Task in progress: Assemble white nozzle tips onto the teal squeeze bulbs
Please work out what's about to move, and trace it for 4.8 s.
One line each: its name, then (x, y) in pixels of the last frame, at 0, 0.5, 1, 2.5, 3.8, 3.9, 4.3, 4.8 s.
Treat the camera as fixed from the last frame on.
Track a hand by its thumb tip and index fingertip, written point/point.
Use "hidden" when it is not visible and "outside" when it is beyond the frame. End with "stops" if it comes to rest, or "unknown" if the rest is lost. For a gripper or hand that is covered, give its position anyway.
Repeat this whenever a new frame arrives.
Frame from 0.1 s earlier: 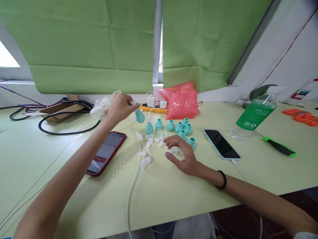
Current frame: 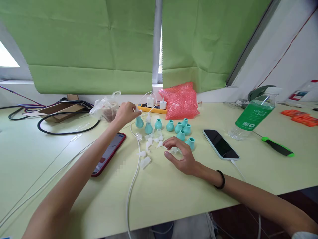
left hand: (140, 112)/(137, 114) (142, 113)/(138, 107) (157, 166)/(162, 158) (162, 166)/(165, 162) (162, 167)/(163, 159) (161, 167)/(164, 158) (162, 167)/(164, 158) (166, 171)/(167, 163)
right hand: (166, 154)/(165, 148) (165, 155)/(160, 152) (166, 150)/(159, 149) (172, 150)/(167, 151) (172, 157)/(165, 154) (172, 157)/(165, 154) (171, 155)/(164, 154) (172, 161)/(168, 161)

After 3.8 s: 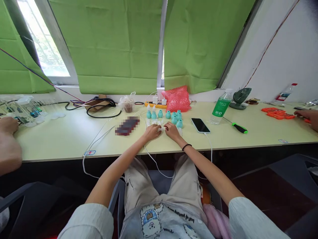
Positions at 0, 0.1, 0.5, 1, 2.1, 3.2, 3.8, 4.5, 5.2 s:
translucent nozzle tip: (160, 129) (161, 129) (160, 129) (160, 128) (170, 165) (170, 166) (168, 166) (162, 177) (165, 172)
small clear plastic insert: hidden hidden hidden (164, 126) (176, 166) (174, 170) (173, 168) (169, 171) (172, 172)
left hand: (161, 131)/(162, 128) (160, 132)/(162, 128) (161, 131)/(162, 127) (162, 130)/(163, 127) (172, 173)/(172, 162) (172, 173)/(173, 162) (171, 173)/(171, 164) (164, 182)/(162, 170) (167, 181)/(169, 170)
right hand: (167, 128)/(163, 127) (167, 128)/(163, 127) (166, 125)/(162, 124) (166, 125)/(163, 125) (176, 172)/(181, 169) (182, 176)/(188, 170) (174, 172)/(175, 170) (168, 183)/(162, 164) (172, 178)/(170, 171)

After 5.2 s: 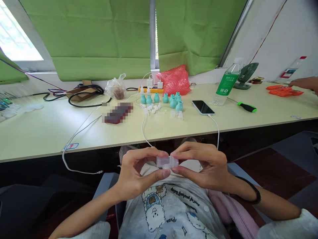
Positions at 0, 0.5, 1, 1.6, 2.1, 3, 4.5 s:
teal squeeze bulb: (179, 106) (179, 106) (179, 106) (194, 134) (186, 149) (183, 151) (191, 151)
translucent nozzle tip: (164, 163) (164, 144) (158, 110) (163, 129) (167, 145) (167, 150) (173, 138)
small clear plastic insert: (174, 162) (171, 147) (170, 139) (169, 130) (173, 147) (173, 151) (178, 142)
left hand: (168, 174)/(170, 159) (166, 150)/(168, 142) (165, 111)/(161, 109) (165, 135)/(166, 126) (171, 147)/(171, 135) (173, 155)/(173, 149) (168, 135)/(169, 136)
right hand: (175, 170)/(172, 161) (170, 155)/(171, 148) (177, 106)/(182, 102) (183, 136)/(185, 128) (179, 146)/(178, 146) (176, 153)/(173, 149) (180, 150)/(177, 140)

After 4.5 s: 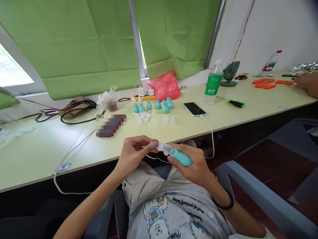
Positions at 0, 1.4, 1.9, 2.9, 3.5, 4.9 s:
teal squeeze bulb: (182, 158) (176, 156) (178, 102) (177, 109) stops
translucent nozzle tip: (163, 147) (160, 148) (174, 94) (178, 99) stops
left hand: (158, 145)/(159, 145) (157, 144)/(158, 147) (148, 114)/(148, 111) (149, 119)/(151, 117) (159, 118)/(158, 117) (155, 116)/(155, 113)
right hand: (172, 158)/(167, 148) (165, 158)/(162, 151) (174, 98)/(176, 97) (158, 115)/(160, 114) (158, 113)/(160, 116) (159, 116)/(157, 112)

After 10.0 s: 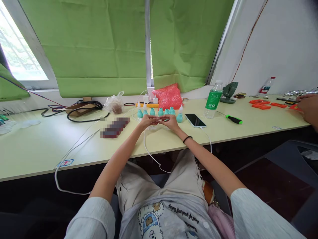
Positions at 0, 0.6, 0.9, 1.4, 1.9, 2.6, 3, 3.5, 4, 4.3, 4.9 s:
teal squeeze bulb: (167, 112) (167, 112) (167, 112) (167, 116) (167, 114) (164, 119) (162, 121) (159, 124) (162, 123) (162, 122) (164, 118)
translucent nozzle tip: (158, 121) (157, 119) (156, 118) (154, 119) (153, 116) (157, 117) (157, 119) hidden hidden hidden (159, 114)
left hand: (160, 119)/(160, 119) (159, 117)/(158, 120) (157, 114)/(158, 116) (157, 116)/(157, 114) (155, 112)/(156, 110) (158, 115)/(157, 117) (159, 115)/(156, 120) (155, 116)/(155, 123) (157, 117)/(156, 121) (158, 117)/(156, 121) (147, 109)/(147, 112)
right hand: (158, 122)/(159, 118) (158, 122)/(159, 118) (160, 118)/(162, 113) (165, 119)/(168, 111) (165, 116)/(166, 111) (162, 121)/(161, 117) (161, 123)/(160, 121) (158, 125)/(157, 123) (158, 126)/(159, 126) (156, 125)/(159, 125) (159, 118)/(159, 118)

